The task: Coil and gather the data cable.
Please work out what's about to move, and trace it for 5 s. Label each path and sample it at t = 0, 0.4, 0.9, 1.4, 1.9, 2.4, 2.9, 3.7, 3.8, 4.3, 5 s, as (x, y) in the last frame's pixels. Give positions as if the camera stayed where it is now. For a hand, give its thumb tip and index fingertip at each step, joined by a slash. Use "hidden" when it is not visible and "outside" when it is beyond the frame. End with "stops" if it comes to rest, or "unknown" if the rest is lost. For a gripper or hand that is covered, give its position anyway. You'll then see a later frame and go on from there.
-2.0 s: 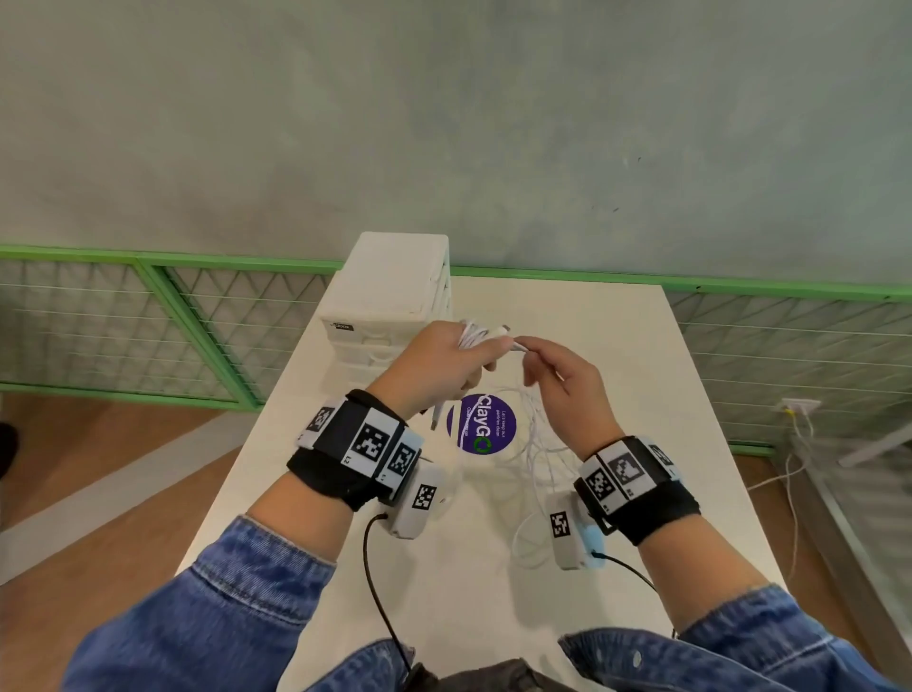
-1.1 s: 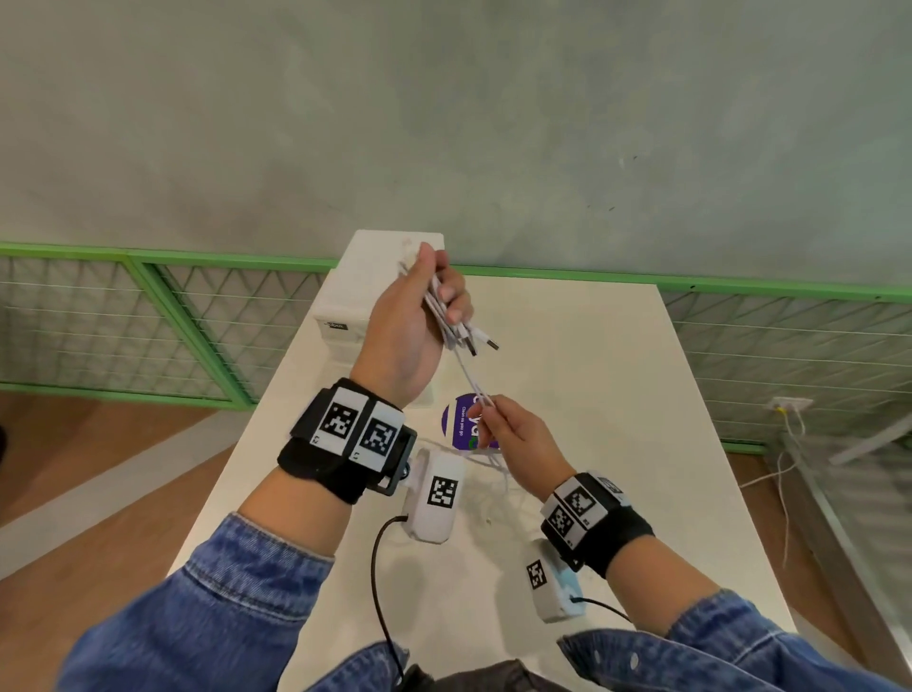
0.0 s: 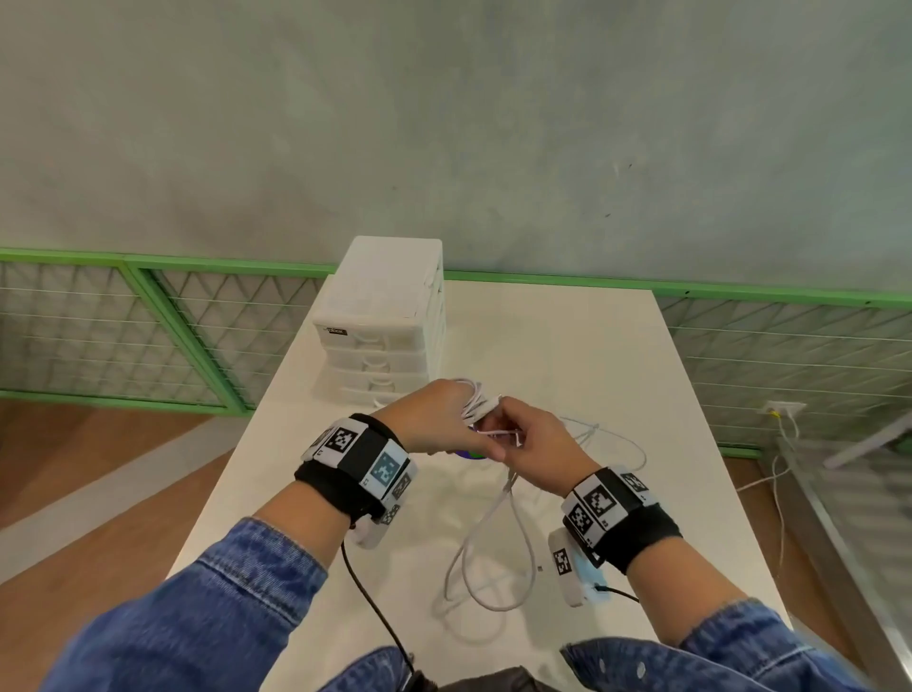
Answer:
white data cable bundle: (484, 425) (466, 421) (487, 430) (462, 423) (446, 417) (464, 417) (479, 421) (464, 434) (454, 433) (449, 436) (440, 438)
left hand: (504, 447)/(469, 419) (467, 400)/(431, 398) (494, 421)/(470, 428) (459, 394)/(436, 411) (432, 377)/(411, 401) (485, 416)/(458, 433) (494, 405)/(478, 422) (479, 415)/(464, 422) (465, 402)/(452, 411) (462, 405)/(441, 406) (447, 400)/(436, 408)
right hand: (487, 442)/(489, 437) (507, 429)/(504, 421) (513, 416)/(507, 423) (506, 445)/(499, 413) (476, 460)/(475, 442) (493, 429)/(476, 420) (495, 426)/(481, 427) (502, 413)/(500, 410) (527, 401)/(511, 397) (518, 408)/(504, 424) (502, 421)/(486, 416)

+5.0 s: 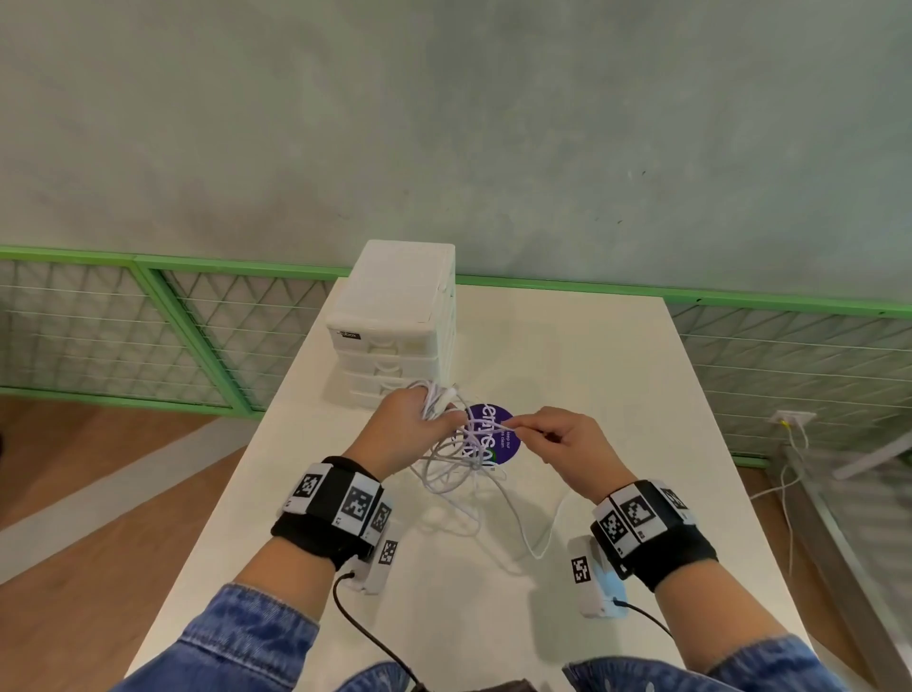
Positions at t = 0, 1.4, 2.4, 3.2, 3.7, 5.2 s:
white data cable bundle: (456, 445) (478, 452) (476, 416) (490, 434) (507, 433) (507, 449)
left hand: (464, 407)/(451, 414) (483, 400)/(481, 413) (463, 371)/(455, 396) (488, 383)/(479, 405) (472, 368)/(466, 393) (487, 428)/(464, 430)
right hand: (518, 429)/(503, 424) (497, 437)/(488, 416) (500, 487)/(501, 494) (517, 423)/(514, 408) (543, 415)/(536, 412) (547, 421)/(546, 402)

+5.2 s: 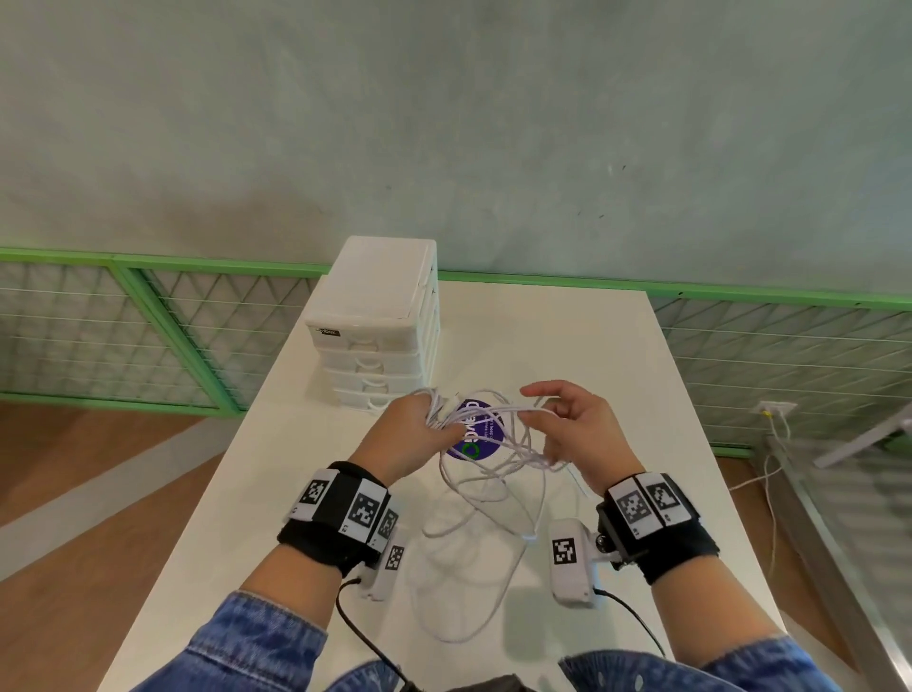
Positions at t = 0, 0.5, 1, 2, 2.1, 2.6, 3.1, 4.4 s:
white data cable bundle: (484, 442) (470, 446) (472, 441) (460, 431) (456, 427) (458, 427) (466, 441) (452, 432)
left hand: (465, 422)/(443, 424) (443, 391)/(413, 406) (462, 399)/(438, 419) (443, 372)/(414, 409) (442, 378)/(418, 410) (457, 393)/(423, 413) (483, 406)/(455, 427) (405, 370)/(391, 400)
right hand: (524, 415)/(522, 395) (523, 415)/(525, 432) (544, 393)/(560, 397) (560, 412)/(556, 412) (571, 406)/(565, 401) (577, 392)/(568, 394) (516, 401)/(506, 401) (559, 456)/(558, 465)

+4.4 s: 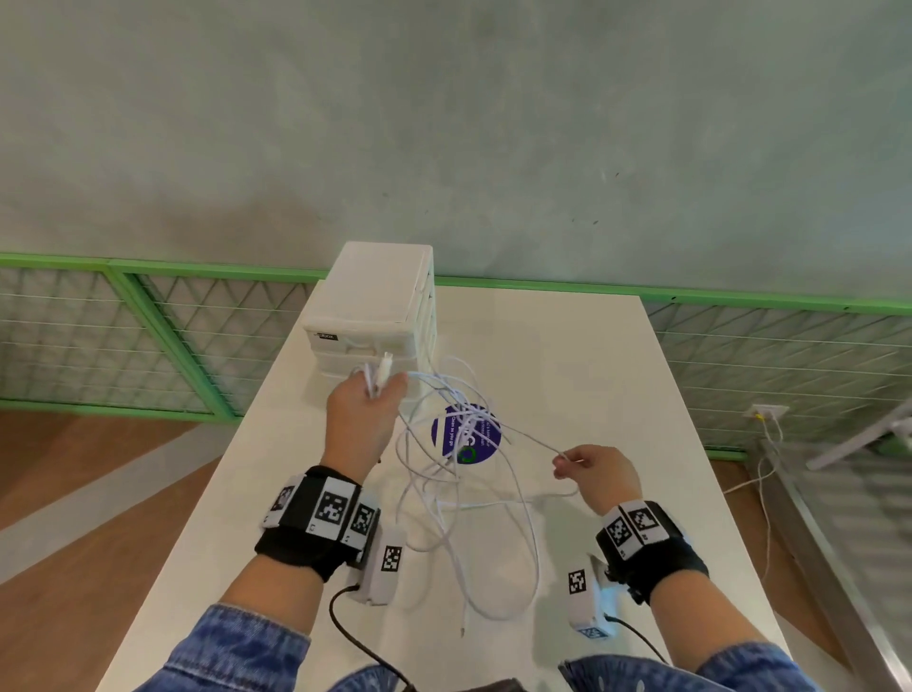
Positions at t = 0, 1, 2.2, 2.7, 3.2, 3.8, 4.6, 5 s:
white data cable bundle: (449, 435) (457, 434) (455, 441) (458, 428) (479, 427) (447, 375) (492, 419) (471, 384)
left hand: (403, 373)/(389, 403) (458, 388)/(441, 411) (440, 393)/(426, 422) (440, 366)/(431, 397) (433, 369)/(424, 395) (431, 319)/(430, 348) (479, 423)/(448, 455) (443, 306)/(453, 375)
right hand: (555, 459)/(555, 467) (488, 419)/(471, 408) (576, 433)/(585, 408) (504, 412)/(506, 391) (555, 406)/(552, 408) (478, 452)/(476, 456) (530, 370)/(525, 386) (493, 415)/(488, 431)

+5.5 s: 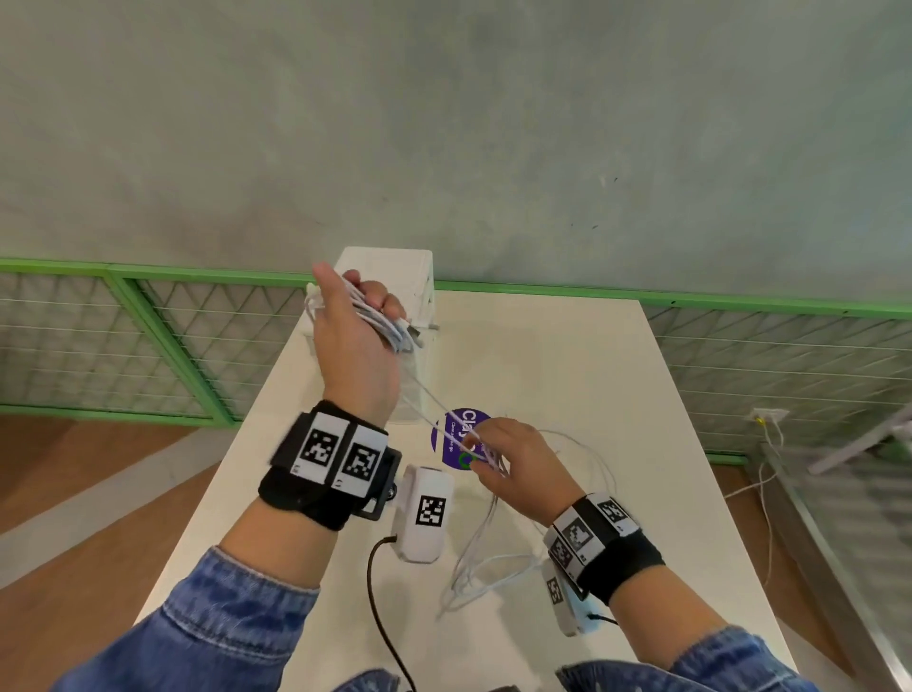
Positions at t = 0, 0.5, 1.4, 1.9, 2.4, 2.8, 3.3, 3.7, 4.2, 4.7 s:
white data cable bundle: (392, 335) (476, 421) (464, 417) (452, 425) (458, 420) (465, 415) (471, 422) (471, 427) (480, 398) (478, 402)
left hand: (318, 266)/(362, 281) (487, 403)/(455, 446) (433, 380)/(407, 410) (429, 374)/(419, 399) (433, 377)/(418, 380) (441, 385)/(435, 401) (452, 379)/(433, 396) (469, 377)/(456, 401) (500, 429)/(476, 403) (478, 400)/(460, 386)
right hand: (475, 464)/(466, 449) (494, 425)/(489, 405) (533, 400)/(527, 399) (587, 404)/(571, 383) (507, 408)/(499, 411) (520, 390)/(507, 398) (514, 402)/(502, 395) (466, 456)/(490, 419) (501, 417)/(492, 406) (502, 403)/(479, 393)

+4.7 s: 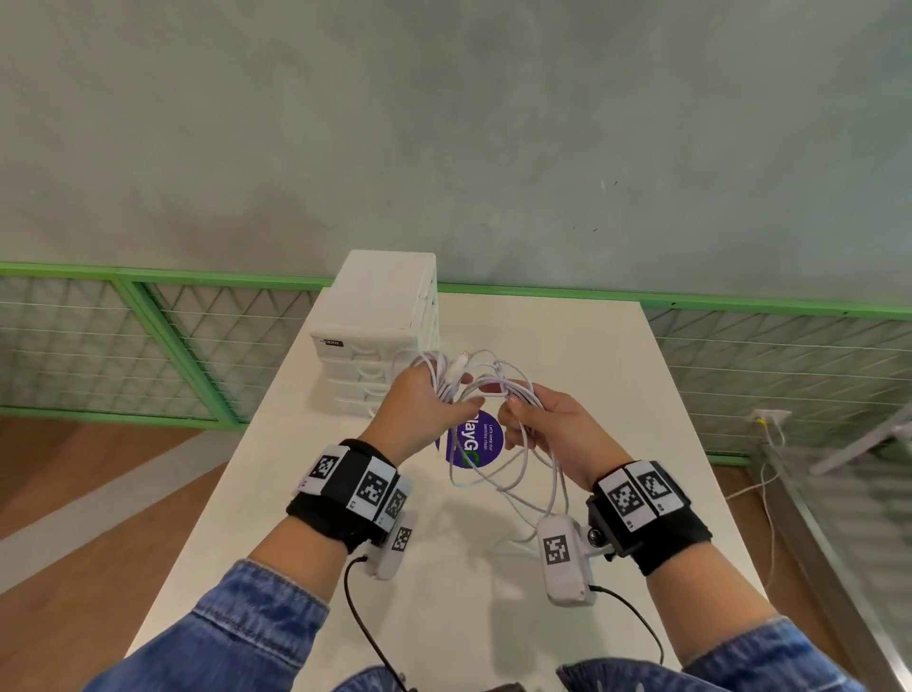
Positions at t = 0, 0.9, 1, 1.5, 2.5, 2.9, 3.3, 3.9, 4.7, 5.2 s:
white data cable bundle: (482, 399) (444, 371) (443, 373) (461, 401) (453, 397) (458, 399) (461, 397) (476, 379) (477, 391) (462, 397)
left hand: (481, 398)/(463, 383) (408, 363)/(388, 374) (411, 369)/(389, 379) (469, 391)/(441, 403) (472, 361)/(479, 376) (474, 362)/(480, 378) (474, 357)/(480, 373) (470, 344)/(463, 379) (484, 402)/(463, 415) (430, 380)/(406, 397)
right hand: (504, 399)/(482, 391) (572, 395)/(585, 366) (547, 399)/(553, 374) (523, 387)/(517, 388) (486, 406)/(467, 399) (491, 409)/(473, 401) (488, 404)/(480, 376) (466, 418)/(469, 430) (481, 433)/(469, 419) (516, 408)/(516, 404)

